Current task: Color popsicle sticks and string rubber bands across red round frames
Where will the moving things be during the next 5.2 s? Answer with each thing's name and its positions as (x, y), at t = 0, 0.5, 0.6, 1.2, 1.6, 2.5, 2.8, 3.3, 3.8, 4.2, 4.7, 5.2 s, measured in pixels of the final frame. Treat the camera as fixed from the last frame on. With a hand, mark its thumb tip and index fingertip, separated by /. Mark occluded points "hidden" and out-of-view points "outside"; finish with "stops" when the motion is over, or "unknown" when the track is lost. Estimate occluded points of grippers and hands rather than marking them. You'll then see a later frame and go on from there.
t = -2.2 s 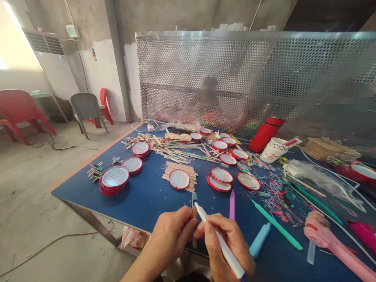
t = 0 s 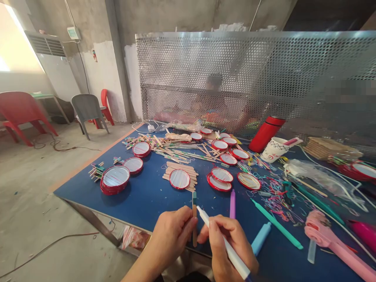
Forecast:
wooden popsicle stick with colored tip: (194, 219) (195, 219) (195, 217) (188, 202) (191, 206) (194, 211) (195, 211) (196, 211) (197, 213) (196, 215) (195, 214) (196, 211)
white marker: (224, 244) (235, 244) (239, 245) (204, 244) (267, 213) (264, 203) stops
light blue marker: (260, 240) (260, 240) (260, 240) (260, 240) (260, 240) (260, 240) (260, 240) (257, 232) hidden (225, 257) (215, 246) (268, 235)
mint green marker: (278, 225) (278, 225) (278, 225) (278, 225) (273, 220) (264, 210) (266, 204) (261, 214) stops
left hand: (193, 217)/(187, 231) (194, 216)/(187, 231) (194, 215)/(187, 229) (191, 209)/(185, 224) (194, 212)/(187, 229) (195, 215)/(190, 232) (196, 216)/(191, 233) (196, 217)/(190, 233) (195, 219)/(192, 235) (194, 222)/(192, 238) (195, 221)/(191, 237) (194, 218)/(188, 232)
right hand: (214, 219)/(208, 224) (223, 219)/(219, 222) (226, 222)/(221, 216) (199, 229)/(190, 225) (268, 211)/(249, 200) (271, 212)/(272, 218) (268, 205)/(268, 209) (268, 215)/(255, 218) (259, 234)/(251, 229) (219, 218)/(215, 223) (206, 228)/(204, 222) (246, 224)/(239, 217)

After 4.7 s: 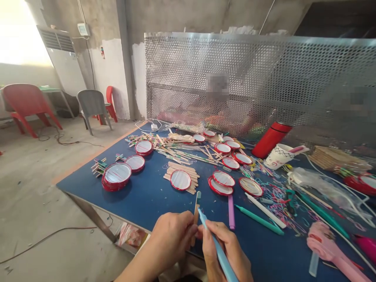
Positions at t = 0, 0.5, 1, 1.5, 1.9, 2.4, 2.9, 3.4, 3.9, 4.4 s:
light blue marker: (219, 251) (274, 245) (268, 239) (253, 239) stops
purple marker: (231, 211) (231, 211) (231, 211) (232, 202) (231, 221) (237, 253) (221, 255) (221, 253) (221, 252) (223, 255)
right hand: (206, 231)/(204, 225) (248, 231)/(241, 223) (253, 230)/(239, 216) (239, 212)/(230, 215) (246, 237)/(227, 231) (227, 238)/(225, 232) (211, 239)/(208, 234) stops

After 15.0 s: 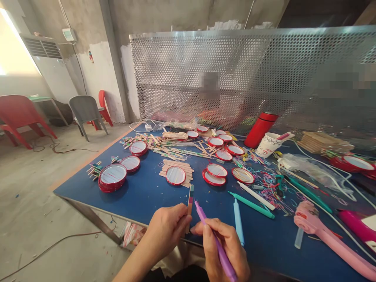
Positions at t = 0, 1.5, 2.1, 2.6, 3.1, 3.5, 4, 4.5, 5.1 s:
wooden popsicle stick with colored tip: (189, 208) (188, 206) (186, 204) (187, 201) (185, 200) (187, 202) (187, 205) (187, 205) (189, 207)
white marker: (256, 196) (256, 196) (256, 196) (256, 196) (250, 189) (251, 188) (243, 217) (223, 223) (226, 235)
purple marker: (216, 240) (217, 242) (213, 234) (256, 226) (252, 223) stops
left hand: (188, 215)/(181, 227) (187, 213)/(181, 225) (187, 209)/(182, 221) (186, 208)/(180, 221) (186, 206)/(181, 221) (186, 210)/(181, 222) (187, 213)/(181, 225) (188, 212)/(183, 225) (189, 215)/(185, 229)
right hand: (205, 228)/(204, 224) (208, 226)/(206, 225) (207, 225)/(203, 221) (261, 222)/(241, 215) (260, 193)/(258, 196) (258, 190)/(259, 196) (245, 223)/(234, 216) (215, 224)/(212, 221) (218, 225)/(213, 220)

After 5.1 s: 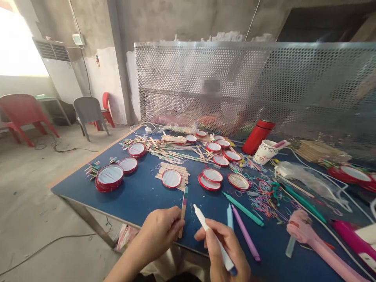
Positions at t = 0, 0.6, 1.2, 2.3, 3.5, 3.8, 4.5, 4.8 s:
white marker: (215, 239) (213, 242) (209, 242) (213, 231) (207, 235) (213, 232) (219, 220) (223, 215)
right hand: (209, 228)/(204, 224) (209, 231)/(204, 228) (207, 233)/(204, 228) (204, 230)/(198, 222) (200, 229)/(197, 222) (210, 232)/(205, 229) (216, 222)/(213, 212) (215, 221)/(218, 209)

